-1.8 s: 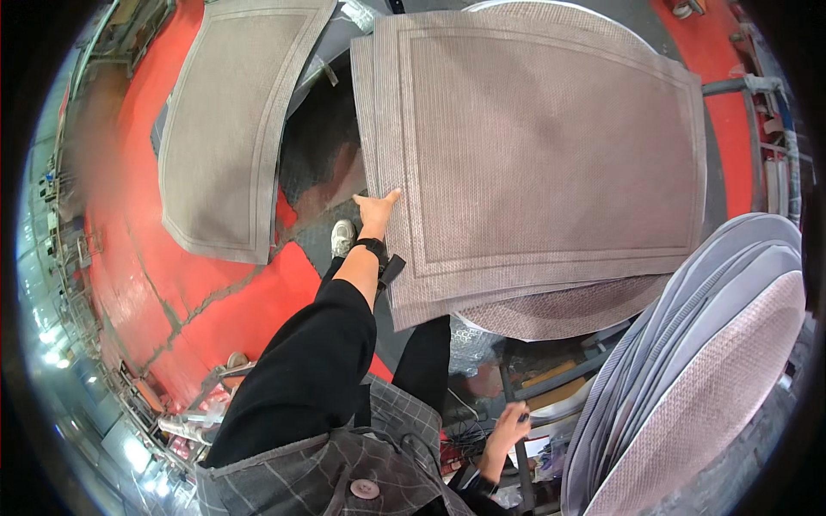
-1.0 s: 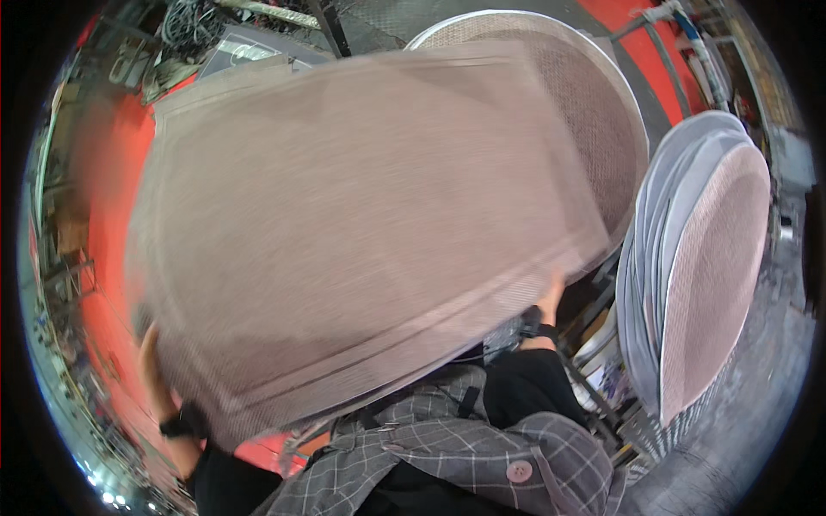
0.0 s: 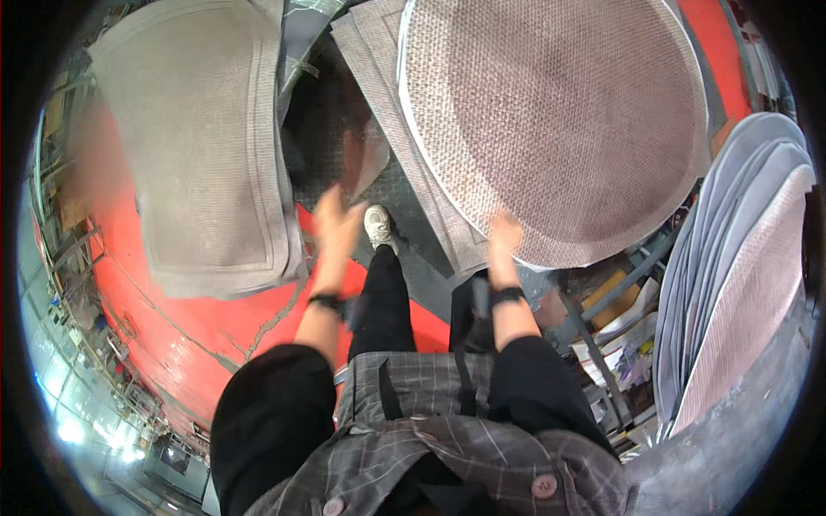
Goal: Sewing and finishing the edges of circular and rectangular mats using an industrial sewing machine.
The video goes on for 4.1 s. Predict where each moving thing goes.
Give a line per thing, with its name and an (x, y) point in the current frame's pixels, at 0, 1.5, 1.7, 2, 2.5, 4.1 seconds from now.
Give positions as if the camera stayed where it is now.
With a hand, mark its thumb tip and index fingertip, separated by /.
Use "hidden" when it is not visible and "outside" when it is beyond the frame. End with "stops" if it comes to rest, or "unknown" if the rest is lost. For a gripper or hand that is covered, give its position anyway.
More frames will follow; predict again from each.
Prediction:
round woven taupe mats: (555, 116) (677, 338) (725, 484) (756, 392) (689, 243) (689, 243)
rectangular taupe mats: (398, 129) (398, 129) (398, 129) (398, 129) (494, 107) (244, 168)
round woven taupe mats: hidden hidden hidden (745, 126) (745, 126) (546, 98)
left hand: (337, 219)/(311, 206) (334, 271)/(312, 240) (684, 401)/(698, 378) (733, 242)/(724, 230) (384, 175)/(350, 181) (438, 148)/(422, 134)
right hand: (471, 218)/(470, 217) (776, 314)/(771, 300) (698, 463)/(704, 454) (664, 441)/(664, 434) (572, 340)/(571, 341) (464, 179)/(462, 174)

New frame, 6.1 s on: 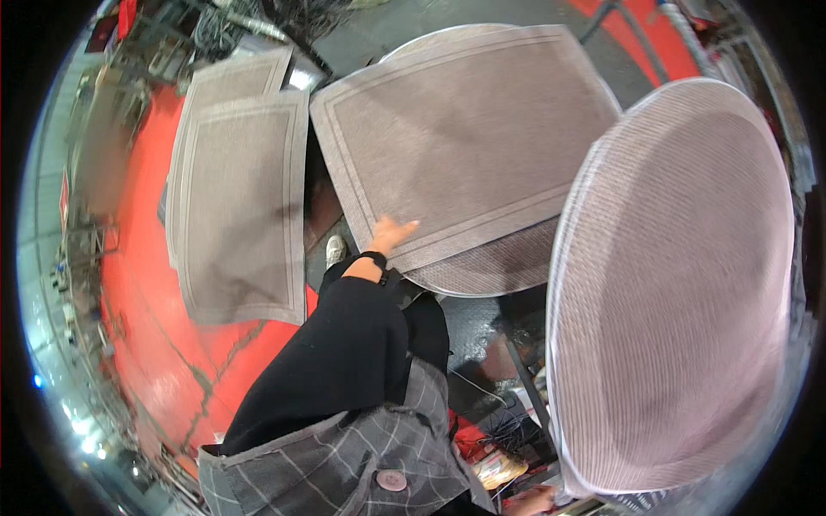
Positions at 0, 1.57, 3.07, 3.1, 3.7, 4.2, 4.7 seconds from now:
rectangular taupe mats: (458, 148) (198, 296) stops
round woven taupe mats: (497, 267) (451, 165) (398, 201) (390, 195) (378, 206) (438, 212) (508, 198)
small blue and black tool: hidden hidden hidden hidden (488, 298) (439, 420) (280, 368)
left hand: (417, 216)/(386, 209) (327, 203)/(319, 201) (247, 217)/(248, 219) (246, 217)/(245, 217) (226, 170)/(231, 167) (274, 154)/(279, 154) (279, 289)/(288, 287)
right hand: (554, 475)/(550, 473) (436, 249)/(440, 255) (468, 289)/(474, 290) (460, 280)/(467, 280) (465, 280)/(470, 270) (436, 405)/(450, 401) (267, 344)/(268, 340)

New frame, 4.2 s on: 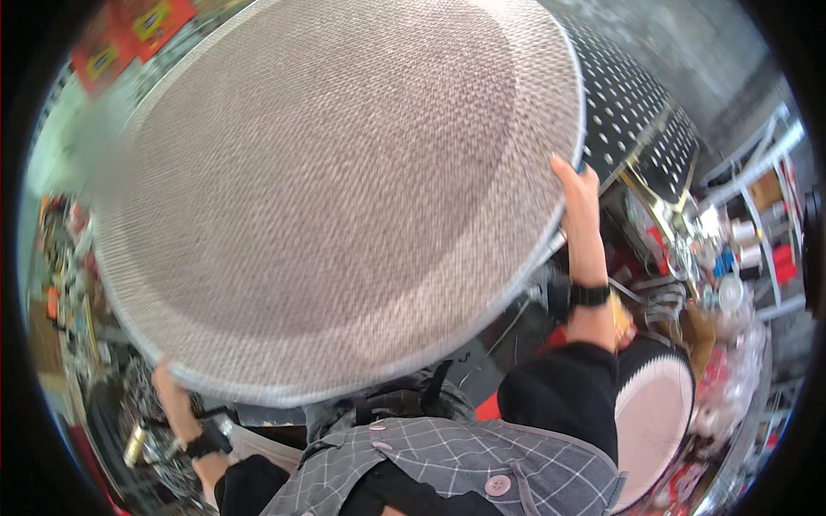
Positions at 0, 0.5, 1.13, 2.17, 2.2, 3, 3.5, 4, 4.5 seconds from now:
round woven taupe mats: (342, 187) (363, 118) (363, 118) (363, 118) (363, 118) (363, 118) (363, 118) (363, 118) hidden
small blue and black tool: (582, 168) (493, 497) outside hidden hidden hidden hidden hidden hidden
left hand: (170, 357)/(176, 359) (357, 494)/(358, 483) outside unknown
right hand: (562, 166)/(557, 160) outside outside unknown

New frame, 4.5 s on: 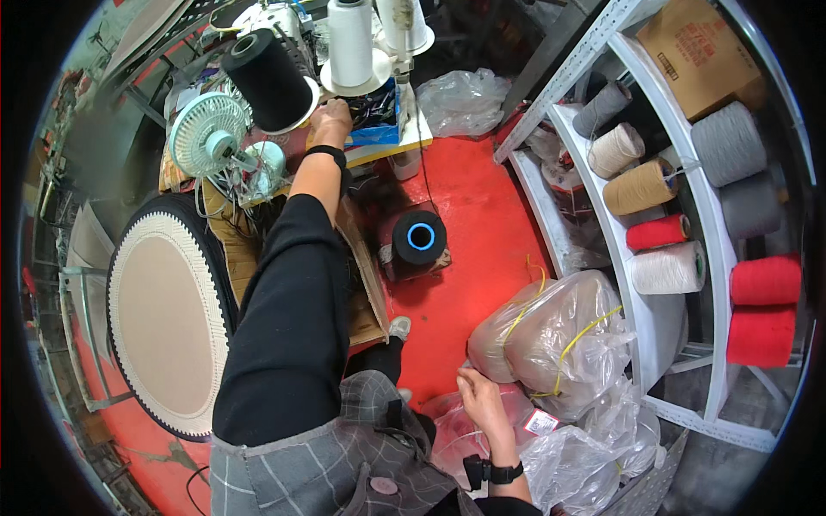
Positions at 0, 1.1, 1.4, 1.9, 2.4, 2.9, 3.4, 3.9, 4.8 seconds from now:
black-handled scissors: hidden (451, 281) (431, 247) (469, 356) (546, 394) (552, 429) (564, 417) (613, 286) (535, 215)
black yarn cone with blue core: (419, 240) (419, 240) (419, 240) (424, 233) (652, 288) (678, 322) (673, 327) stops
tan yarn cone with blue core: (639, 188) (639, 188) (639, 188) (639, 188) (639, 188) (639, 188) (647, 192) (566, 239) (412, 228)
black yarn strand: (421, 155) (349, 129) (319, 139) hidden hidden hidden hidden hidden (292, 201)
left hand: (350, 116)/(346, 110) (418, 226)/(405, 200) (417, 219)/(421, 221) (431, 255)/(427, 239) (642, 311)/(648, 304) (676, 340)/(690, 331) (650, 189)/(657, 174) (554, 261)/(566, 254) (416, 244)/(419, 237)
right hand: (463, 379)/(463, 371) (476, 273)/(446, 294) (458, 234)/(437, 264) (477, 345)/(468, 359) (569, 394)/(549, 396) (574, 426)/(558, 424) (584, 409)/(572, 416) (612, 288)/(613, 282) (511, 221)/(519, 214)

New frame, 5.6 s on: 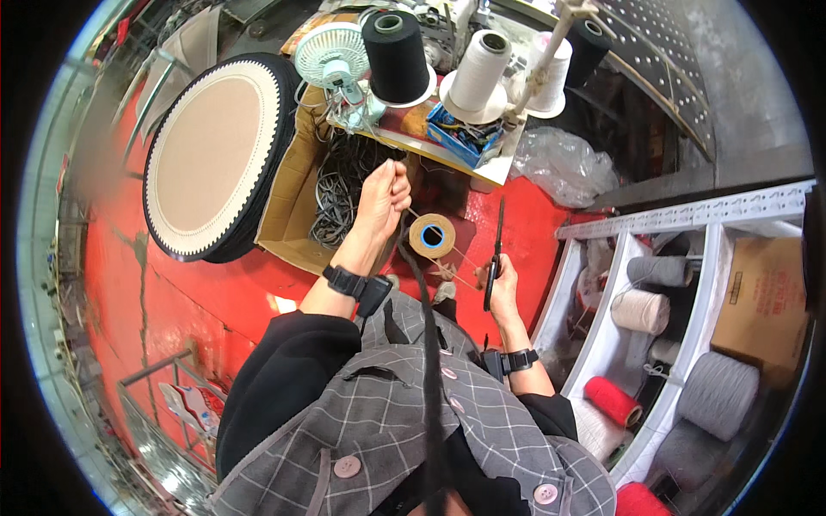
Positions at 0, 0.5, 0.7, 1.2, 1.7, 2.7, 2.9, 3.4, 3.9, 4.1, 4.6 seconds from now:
black-handled scissors: (494, 262) (510, 206) (498, 183) (484, 189) (461, 137) stops
black yarn strand: (426, 322) (412, 360) (390, 359) (375, 343) (343, 361) (364, 393) (359, 394) (384, 395) (366, 398) (374, 399) (386, 400)
left hand: (395, 160)/(405, 171) (450, 86)/(452, 85) (443, 97)/(449, 98) (409, 124)/(422, 130) (388, 162)/(403, 174) (427, 226)/(438, 215) (433, 227)/(443, 219) (443, 219)/(450, 217) (452, 227)/(458, 224) (456, 239)/(461, 229) (461, 242)/(458, 239)
right hand: (479, 267)/(489, 268) (496, 211)/(499, 225) (486, 176)/(482, 200) (467, 178)/(476, 201) (446, 149)/(440, 154) (441, 220)/(440, 223) (447, 227)/(448, 229) (456, 231)/(459, 233) (471, 230)/(470, 226) (472, 231)/(473, 232) (481, 230)/(482, 229)

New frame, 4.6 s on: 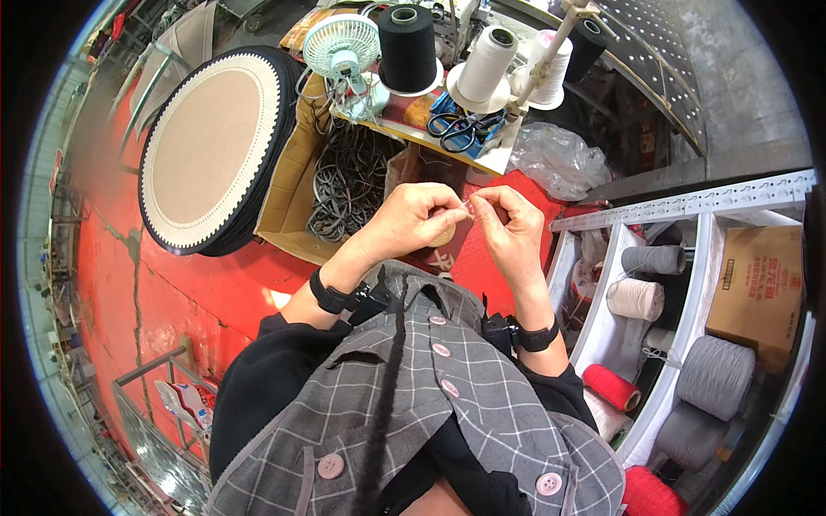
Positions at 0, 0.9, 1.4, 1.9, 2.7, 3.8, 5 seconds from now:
black yarn strand: (391, 368) (390, 360) (381, 362) (388, 364) (389, 355) (314, 5) (304, 17)
left hand: (460, 215)/(458, 214) (457, 199)/(461, 200) (450, 206)/(456, 206) (454, 198)/(459, 201) (466, 229)/(468, 233) outside/(414, 3) (396, 43)/outside
right hand: (478, 204)/(479, 204) (474, 198)/(471, 207) (465, 201)/(469, 211) (472, 204)/(462, 217) (499, 182)/(502, 205) (493, 134)/(545, 51) (445, 70)/(481, 82)

